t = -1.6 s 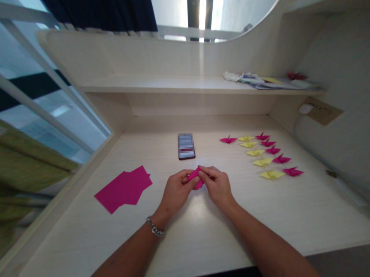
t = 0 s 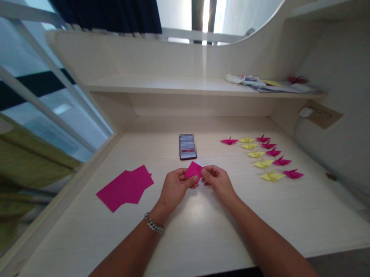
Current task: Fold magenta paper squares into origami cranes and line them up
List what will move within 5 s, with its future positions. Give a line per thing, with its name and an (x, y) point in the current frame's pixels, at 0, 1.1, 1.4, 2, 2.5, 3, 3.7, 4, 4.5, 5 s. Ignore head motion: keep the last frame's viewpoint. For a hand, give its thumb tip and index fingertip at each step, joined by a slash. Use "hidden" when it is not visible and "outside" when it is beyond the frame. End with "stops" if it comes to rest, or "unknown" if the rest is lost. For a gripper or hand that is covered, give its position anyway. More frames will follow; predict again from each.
folded magenta paper: (194, 172) (191, 181) (193, 179) (197, 179) (197, 185) (195, 187) (198, 191) (198, 190) stops
left hand: (201, 177)/(198, 174) (192, 172)/(188, 168) (193, 175)/(188, 169) (193, 173)/(190, 169) (196, 182)/(195, 181) (193, 182)/(195, 180) (196, 187)/(197, 185) (194, 185)/(198, 183) (196, 180)/(197, 177) (195, 181)/(195, 177)
right hand: (202, 170)/(203, 172) (196, 186)/(200, 191) (197, 182)/(201, 187) (200, 173)/(199, 179) (198, 181)/(197, 182) (199, 185)/(196, 178) (198, 185)/(196, 183) stops

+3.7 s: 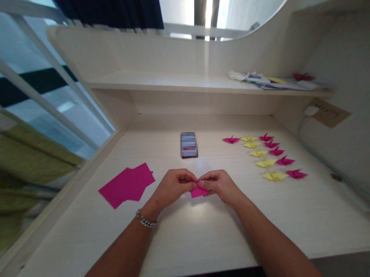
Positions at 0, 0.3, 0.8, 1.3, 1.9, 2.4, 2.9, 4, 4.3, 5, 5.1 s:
folded magenta paper: (199, 190) (199, 189) (199, 187) (197, 187) (197, 188) (195, 187) (194, 185) (188, 178) (197, 182) (207, 173) (205, 171)
left hand: (197, 186)/(198, 183) (195, 184)/(199, 182) (197, 179)/(198, 176) (196, 179)/(196, 176) (197, 180)/(196, 174) (196, 180)/(193, 175) (195, 179)/(190, 173) (189, 172)/(188, 176) (194, 176)/(195, 180) (192, 176)/(194, 178) (199, 178)/(200, 176)
right hand: (199, 184)/(197, 182) (199, 183)/(199, 184) (199, 181)/(197, 182) (199, 182)/(197, 182) (198, 182)/(198, 181) (199, 182)/(199, 186) (200, 181)/(200, 184) (208, 183)/(206, 185) (202, 177)/(202, 180) (211, 169)/(212, 173) (209, 168)/(209, 171)

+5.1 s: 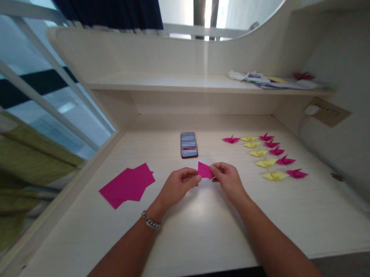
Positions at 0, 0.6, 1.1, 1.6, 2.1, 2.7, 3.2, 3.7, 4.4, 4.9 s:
folded magenta paper: (205, 171) (198, 175) (197, 181) (197, 182) (198, 183) stops
right hand: (209, 167)/(209, 171) (203, 173)/(204, 172) (202, 180)/(204, 178) (204, 180)/(203, 176) (206, 178)/(206, 174) (205, 174)/(202, 176) (203, 180)/(202, 182) stops

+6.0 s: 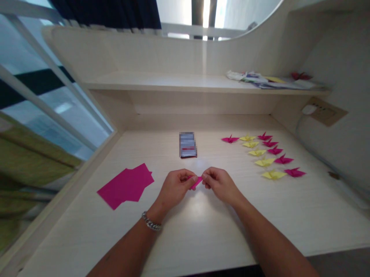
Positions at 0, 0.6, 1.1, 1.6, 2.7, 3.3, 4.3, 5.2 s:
folded magenta paper: (197, 182) (197, 187) (202, 181) (200, 186) (200, 186) (201, 179) (195, 172) (200, 172)
left hand: (198, 178)/(198, 181) (195, 184)/(199, 187) (196, 177)/(199, 178) (197, 181)/(199, 186) (200, 183)/(200, 187) (201, 184)/(204, 175) (196, 172)/(197, 174) (200, 173)/(200, 172)
right hand: (203, 175)/(203, 182) (203, 183)/(202, 187) (209, 177)/(209, 181) (208, 184)/(205, 187) (207, 179)/(207, 184) (204, 170)/(204, 176) (202, 173)/(198, 168) (206, 171)/(202, 172)

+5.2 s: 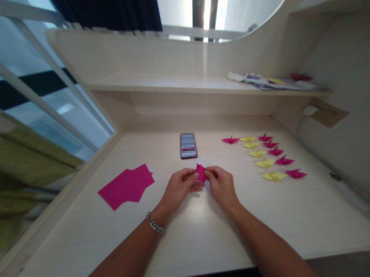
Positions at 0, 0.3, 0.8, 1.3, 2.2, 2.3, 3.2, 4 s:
left hand: (200, 174)/(201, 173) (198, 172)/(199, 171) (198, 172)/(199, 172) (195, 173)/(196, 166) (194, 179)/(189, 178) (194, 177)/(189, 175) (195, 175)/(196, 169) (194, 177)/(198, 169)
right hand: (207, 172)/(203, 173) (207, 174)/(200, 170) (207, 173)/(203, 172) (207, 175)/(202, 173) (196, 184)/(200, 181) (197, 183)/(200, 178) (201, 179)/(197, 167) (199, 178)/(196, 170)

